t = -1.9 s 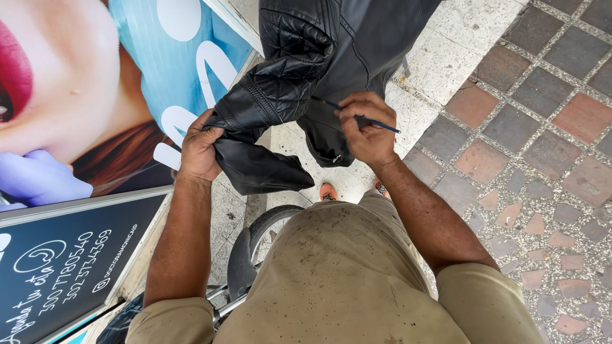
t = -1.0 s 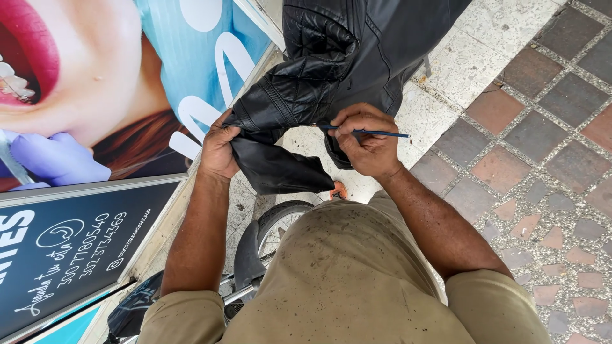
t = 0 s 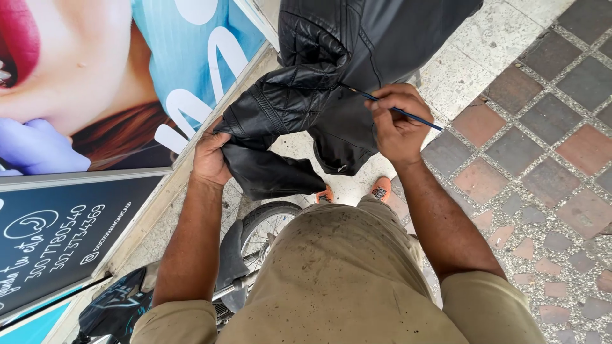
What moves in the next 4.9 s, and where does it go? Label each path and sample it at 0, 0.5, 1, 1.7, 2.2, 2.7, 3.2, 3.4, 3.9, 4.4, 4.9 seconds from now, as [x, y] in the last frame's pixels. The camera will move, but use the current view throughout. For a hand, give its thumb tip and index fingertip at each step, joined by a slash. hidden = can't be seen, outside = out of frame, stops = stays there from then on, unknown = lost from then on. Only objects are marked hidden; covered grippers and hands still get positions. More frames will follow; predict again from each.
thin blue paintbrush: [392, 108] [385, 106] [388, 100] [381, 107] [351, 133] [347, 130] [344, 147] [348, 142] [341, 137] [360, 133] [367, 115]
right hand: [374, 100]/[379, 105] [369, 99]/[372, 104] [370, 92]/[372, 96] [362, 105]/[370, 107] [321, 134]/[328, 136] [319, 129]/[321, 134] [323, 142]/[323, 149] [323, 139]/[325, 146] [319, 130]/[315, 135] [339, 128]/[339, 133] [348, 107]/[347, 113]

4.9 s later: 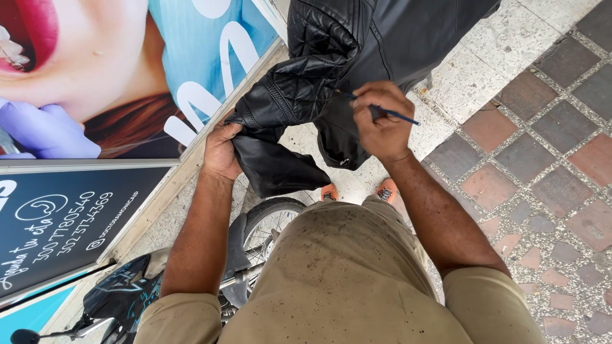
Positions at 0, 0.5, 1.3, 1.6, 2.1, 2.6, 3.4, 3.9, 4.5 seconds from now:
black leather jacket: [348, 63] [349, 61] [346, 62] [343, 60] [351, 52] [368, 37] [337, 14] [325, 27] [326, 21]
thin blue paintbrush: [378, 108] [380, 108] [367, 126] [365, 121] [346, 110] [348, 100] [362, 108] [365, 135] [393, 104]
left hand: [243, 117]/[248, 102] [242, 118]/[246, 104] [238, 117]/[244, 100] [236, 116]/[243, 99] [229, 109]/[226, 88] [226, 95]/[232, 66] [259, 55]/[248, 36] [295, 16]/outside [312, 10]/outside
right hand: [359, 99]/[358, 106] [366, 102]/[364, 105] [347, 116]/[349, 122] [347, 112]/[346, 119] [321, 106]/[326, 110] [326, 97]/[327, 98] [341, 92]/[336, 105] [335, 103]/[335, 113] [380, 83]/[374, 98]

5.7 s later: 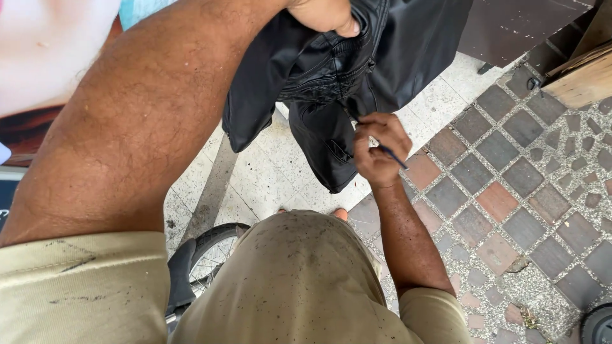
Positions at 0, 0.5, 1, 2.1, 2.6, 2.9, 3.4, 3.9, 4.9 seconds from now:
black leather jacket: hidden hidden hidden [377, 56] [378, 52] [377, 53] [374, 44] [377, 58] [339, 80]
thin blue paintbrush: [376, 140] [352, 148] [387, 141] [397, 97] [398, 93] [390, 89] [359, 77] [317, 91] [375, 149]
right hand: [361, 127]/[359, 134] [341, 132]/[337, 137] [367, 118]/[364, 127] [381, 89]/[380, 96] [385, 84]/[384, 90] [380, 76]/[377, 84] [348, 58]/[344, 65] [315, 87]/[304, 83] [348, 150]/[357, 143]

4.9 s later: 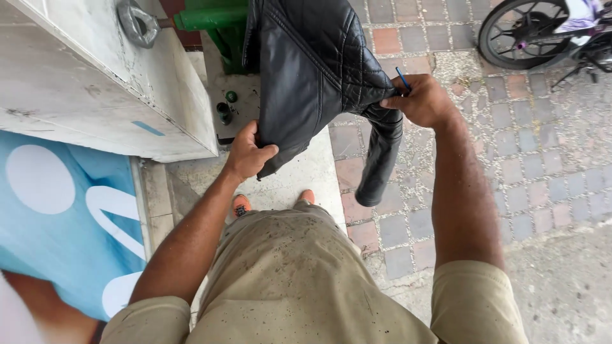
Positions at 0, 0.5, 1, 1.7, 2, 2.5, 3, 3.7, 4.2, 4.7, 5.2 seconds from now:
black leather jacket: [316, 72] [314, 93] [307, 91] [303, 97] [301, 95] [302, 92] [300, 90] [301, 55] [295, 49] stops
thin blue paintbrush: [404, 82] [386, 72] [373, 76] [373, 157] [370, 151] [356, 154] [351, 158] [359, 99] [331, 89] [332, 89] [328, 93]
left hand: [276, 145]/[273, 125] [278, 156]/[274, 126] [287, 153]/[282, 149] [281, 156]/[284, 141] [277, 157]/[280, 143] [277, 157]/[282, 141] [275, 156]/[279, 142] [284, 101]/[273, 90] [273, 101]/[263, 91] stops
right hand: [384, 105]/[384, 94] [369, 98]/[389, 92] [357, 102]/[364, 98] [350, 159]/[358, 156] [345, 145]/[349, 153] [336, 148]/[337, 157] [328, 156]/[332, 163] [336, 95]/[343, 99] [310, 83]/[314, 89] [311, 84]/[313, 91] [308, 86]/[310, 93]

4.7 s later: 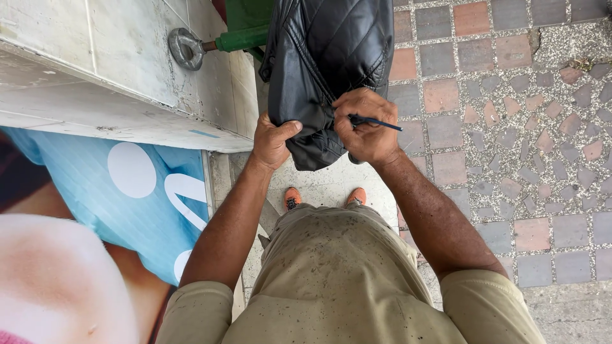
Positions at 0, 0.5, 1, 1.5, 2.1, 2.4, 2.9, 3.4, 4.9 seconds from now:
black leather jacket: [328, 67] [329, 68] [330, 70] [329, 69] [333, 79] [333, 82] [333, 90] [333, 89] [324, 131]
thin blue paintbrush: [359, 118] [353, 123] [342, 178] [355, 139] [385, 130] [383, 147] [372, 152] [373, 162] [359, 169]
left hand: [303, 122]/[296, 112] [302, 123]/[296, 113] [302, 123]/[298, 113] [301, 122]/[297, 110] [309, 133]/[303, 113] [317, 137]/[313, 128] [308, 144]/[302, 127] [311, 147]/[304, 128] [301, 151]/[304, 130]
right hand: [336, 111]/[337, 120] [332, 114]/[333, 123] [319, 140]/[321, 146] [332, 126]/[330, 133] [360, 126]/[364, 133] [361, 142]/[368, 146] [344, 143]/[348, 150] [343, 152]/[345, 158] [349, 175]/[351, 173]

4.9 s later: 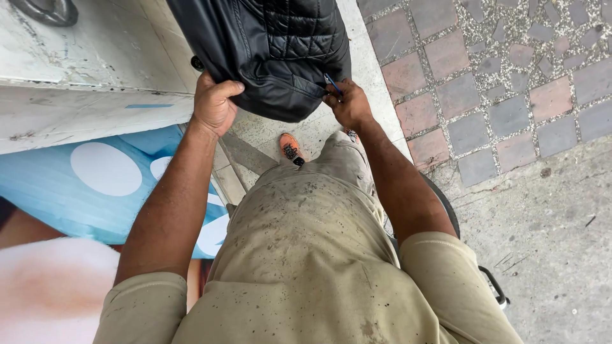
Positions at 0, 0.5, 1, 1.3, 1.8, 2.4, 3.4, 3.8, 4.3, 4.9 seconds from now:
black leather jacket: [273, 53] [295, 43] [287, 30] [284, 16] [320, 14] [306, 17] outside outside outside outside
thin blue paintbrush: [333, 87] [346, 112] [368, 48] [379, 14] outside outside [418, 10] [432, 18] outside outside
left hand: [247, 86]/[241, 57] [317, 115]/[288, 85] [312, 95]/[301, 92] [316, 92]/[301, 90] [332, 116]/[314, 103] [320, 120]/[312, 112] [306, 97]/[298, 98] [352, 66]/[303, 65] [311, 54]/[300, 42] [315, 104]/[304, 109]
right hand: [324, 98]/[325, 94] [341, 108]/[340, 106] [347, 71]/[371, 16] [361, 41]/[361, 18] [430, 19]/[434, 4] [400, 18]/[411, 2] [393, 42]/[396, 18] [418, 48]/[416, 30] outside outside

